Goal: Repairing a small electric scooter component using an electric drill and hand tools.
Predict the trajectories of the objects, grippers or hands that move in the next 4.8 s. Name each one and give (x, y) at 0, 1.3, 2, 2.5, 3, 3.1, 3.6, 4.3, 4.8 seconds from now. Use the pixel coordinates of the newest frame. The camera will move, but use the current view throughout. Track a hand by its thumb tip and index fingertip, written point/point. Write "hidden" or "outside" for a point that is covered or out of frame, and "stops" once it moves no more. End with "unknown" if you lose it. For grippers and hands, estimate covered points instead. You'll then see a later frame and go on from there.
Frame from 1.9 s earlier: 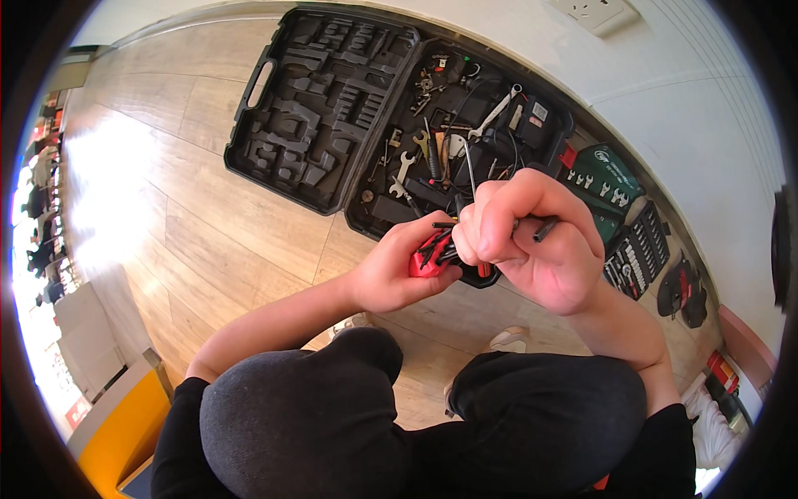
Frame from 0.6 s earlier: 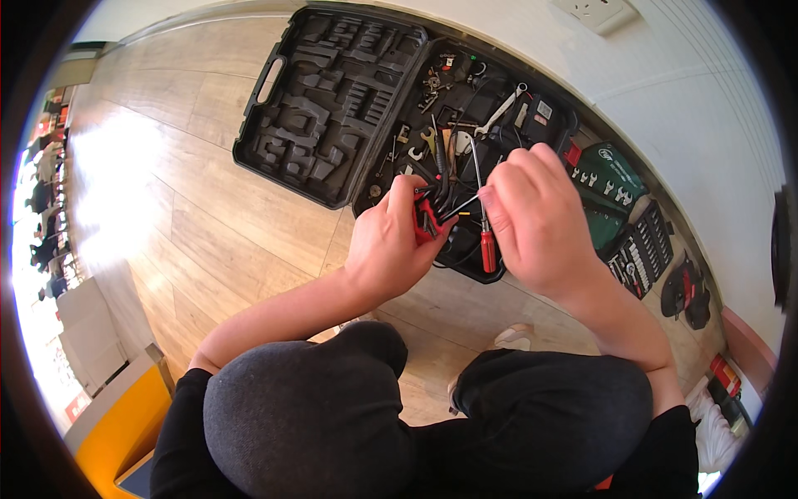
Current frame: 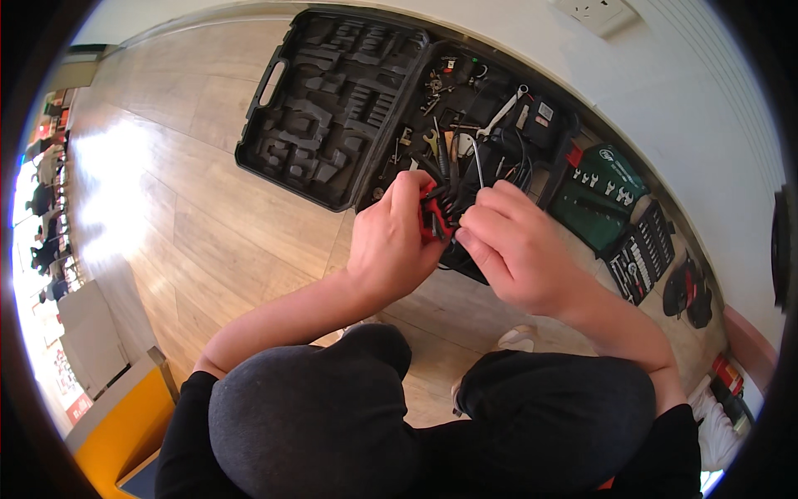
hex key set in red holder: (434, 217) (391, 199) (426, 202) (430, 208) (393, 188) (390, 187) (395, 186) (404, 189) (411, 193)
small silver bolt: hidden hidden hidden hidden (429, 198) (428, 197) (438, 197) (447, 207) (451, 213)
long black hex key: hidden (506, 133) hidden hidden (489, 194) (483, 200) (460, 206) (463, 208) (462, 215)
left hand: (443, 223)/(422, 185) (426, 207)/(402, 190) (468, 205)/(442, 182) (465, 214)/(436, 190) (419, 196)/(411, 176) (415, 192)/(410, 176) (423, 190)/(419, 184) (430, 198)/(423, 187) (432, 205)/(433, 194)
right hand: (466, 239)/(477, 238) (560, 136)/(548, 163) (479, 173)/(457, 174) (473, 180)/(458, 185) (510, 202)/(530, 214) (494, 206)/(508, 212) (460, 218)/(468, 203) (469, 213)/(477, 200) (471, 226)/(474, 210)

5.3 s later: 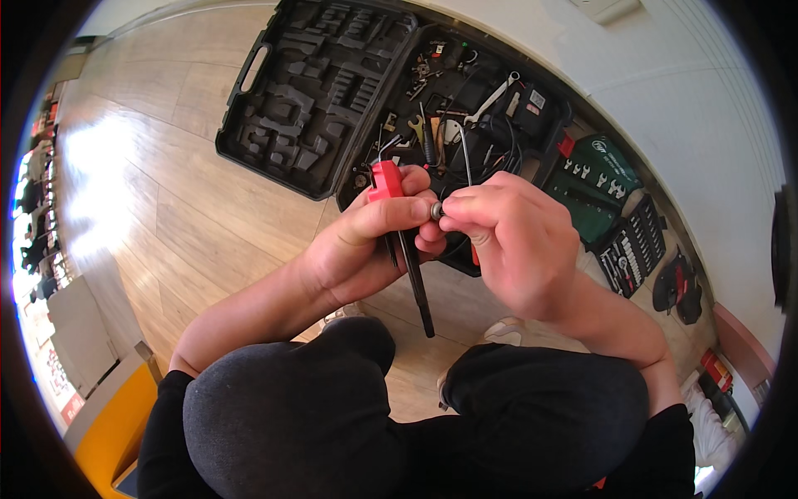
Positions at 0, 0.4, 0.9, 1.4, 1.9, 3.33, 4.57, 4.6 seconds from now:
hex key set in red holder: (389, 186) (388, 186) (387, 183) (389, 186) (390, 190) (393, 200) (391, 212) (390, 211)
small silver bolt: (436, 211) (442, 210) (436, 207) (445, 213) (447, 219) (446, 236) (450, 259) (450, 259)
long black hex key: (459, 210) (468, 214) (486, 209) (461, 217) (460, 222) (456, 238) (469, 270) (469, 270)
left hand: (420, 204)/(409, 188) (424, 199)/(406, 186) (414, 196)/(405, 185) (425, 202)/(407, 191) (426, 207)/(407, 194) (432, 235)/(405, 200) (435, 256)/(416, 202) (433, 257)/(414, 203)
right hand: (458, 225)/(458, 207) (451, 220)/(475, 199) (496, 199)/(500, 227) (475, 225)/(478, 246) (464, 233)/(487, 246) (467, 253)/(470, 260) (449, 279)/(498, 276) (448, 280)/(497, 276)

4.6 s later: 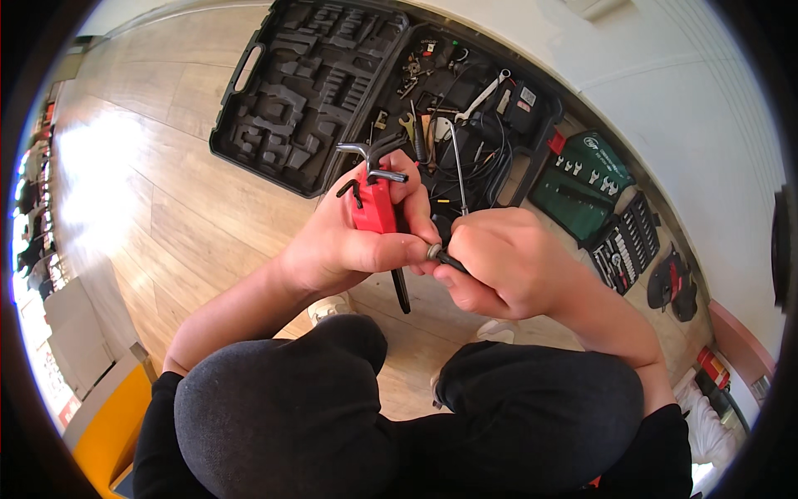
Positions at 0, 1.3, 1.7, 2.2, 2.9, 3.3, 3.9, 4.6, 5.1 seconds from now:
hex key set in red holder: (374, 205) (368, 203) (372, 203) (378, 209) (409, 210) (410, 215) (419, 224) (422, 272) (410, 265)
long black hex key: (454, 263) (459, 262) (461, 260) (469, 259) (585, 149) (497, 249) (445, 201) (441, 260) (423, 253)
left hand: (417, 249)/(398, 197) (415, 249)/(409, 199) (418, 249)/(418, 205) (432, 251)/(404, 187) (428, 224)/(403, 193) (436, 238)/(411, 209) (440, 254)/(421, 217) (436, 296)/(423, 267) (419, 280)/(408, 256)
right hand: (434, 274)/(482, 270) (435, 273)/(476, 271) (437, 273)/(465, 269) (444, 274)/(466, 267) (657, 161)/(592, 166) (582, 252)/(530, 232) (491, 183)/(469, 185) (477, 261)/(455, 257) (444, 263)/(429, 245)

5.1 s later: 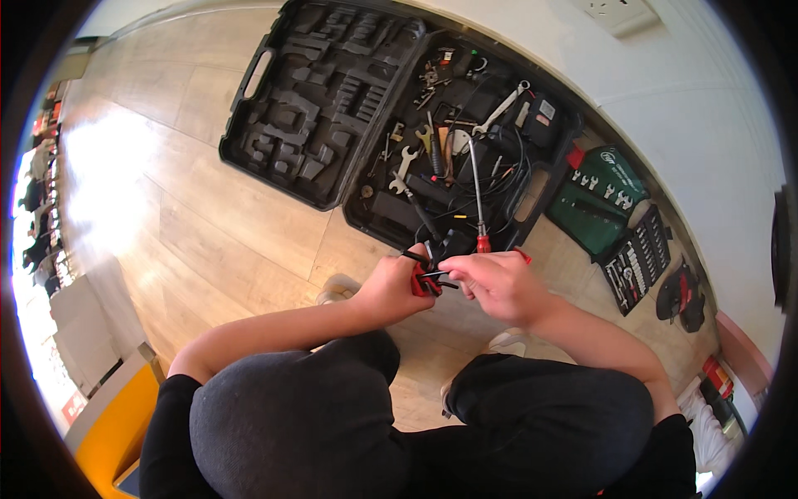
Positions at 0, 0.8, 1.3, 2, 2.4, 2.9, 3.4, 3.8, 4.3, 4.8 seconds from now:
hex key set in red holder: (424, 281) (395, 253) (403, 255) (417, 258) (421, 260) (422, 266) (388, 252) (386, 247) (390, 223) (375, 232)
long black hex key: (439, 273) (433, 245) (430, 272) hidden hidden hidden hidden hidden hidden hidden
short dark hex key: hidden hidden hidden hidden hidden hidden hidden (461, 161) (473, 239) (452, 253)
left hand: (433, 296)/(422, 272) (396, 264)/(389, 238) (415, 273)/(416, 255) (432, 276)/(420, 243) (433, 278)/(420, 256) (432, 279)/(422, 258) (418, 262)/(398, 249) (416, 255)/(396, 237) (423, 237)/(400, 220) (416, 250)/(393, 228)
right hand: (459, 283)/(445, 266) (454, 244)/(461, 270) (425, 269)/(441, 300) (431, 283)/(432, 263) (431, 273)/(438, 260) (431, 276)/(433, 266) (444, 176)/(444, 175) (462, 167)/(459, 164) (462, 250)/(470, 234) (442, 264)/(453, 251)

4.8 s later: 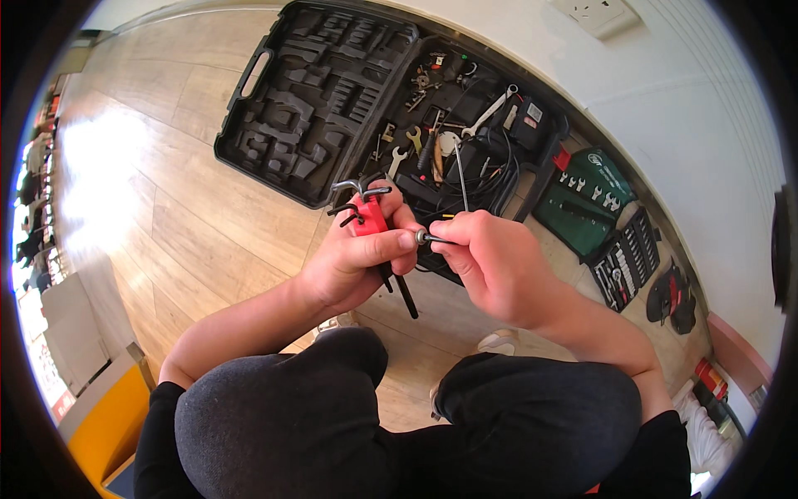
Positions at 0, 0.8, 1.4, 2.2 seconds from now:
hex key set in red holder: (368, 220) (368, 217) (360, 270) outside
small silver bolt: (421, 237) (424, 231) (407, 292) hidden
short dark hex key: (443, 241) (444, 230) (417, 292) hidden
left hand: (408, 237)/(385, 217) (416, 234)/(401, 214) (398, 298)/(376, 276) outside
right hand: (433, 252)/(443, 238) (436, 244)/(444, 240) (417, 306)/(421, 292) outside

